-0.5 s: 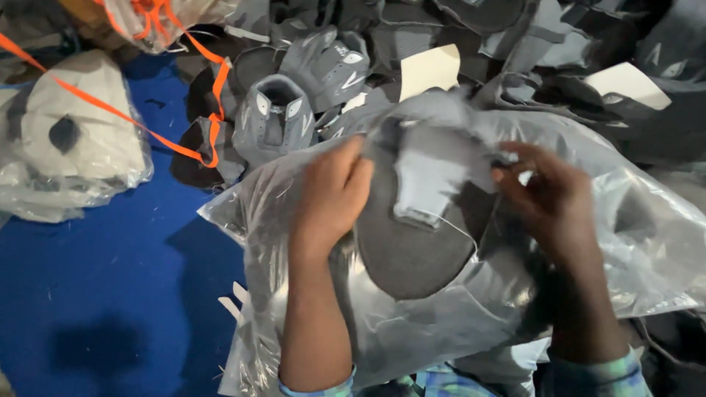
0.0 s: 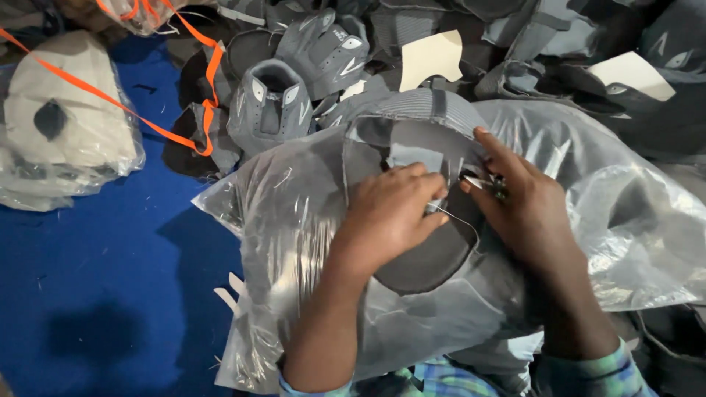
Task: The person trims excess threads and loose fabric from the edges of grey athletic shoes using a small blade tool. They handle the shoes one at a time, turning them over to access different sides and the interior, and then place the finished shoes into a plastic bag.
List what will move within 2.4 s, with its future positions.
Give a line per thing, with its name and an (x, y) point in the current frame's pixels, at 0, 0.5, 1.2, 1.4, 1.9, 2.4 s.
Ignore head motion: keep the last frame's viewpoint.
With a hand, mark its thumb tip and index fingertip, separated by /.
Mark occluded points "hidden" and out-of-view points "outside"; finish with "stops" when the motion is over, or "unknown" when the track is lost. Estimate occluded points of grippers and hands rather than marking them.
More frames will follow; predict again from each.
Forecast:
grey shoe upper with dark lining: (415, 192) (426, 193) (422, 191) (425, 190) (432, 186) (430, 186)
small green-handled thread snips: (488, 185) (467, 198) (461, 207) (464, 208) (451, 198) (452, 203)
loose white thread: (461, 221) (433, 210) (431, 190) (437, 196) (437, 187) (436, 183)
left hand: (446, 217)/(434, 197) (431, 218)/(426, 193) (430, 178)/(421, 175) (438, 188)/(426, 178) (441, 187)/(434, 178) (437, 180)/(432, 175)
right hand: (465, 188)/(482, 131) (455, 210)/(456, 178) (443, 224)/(444, 196) (446, 222)/(451, 201) (432, 215)/(436, 190) (446, 219)/(449, 191)

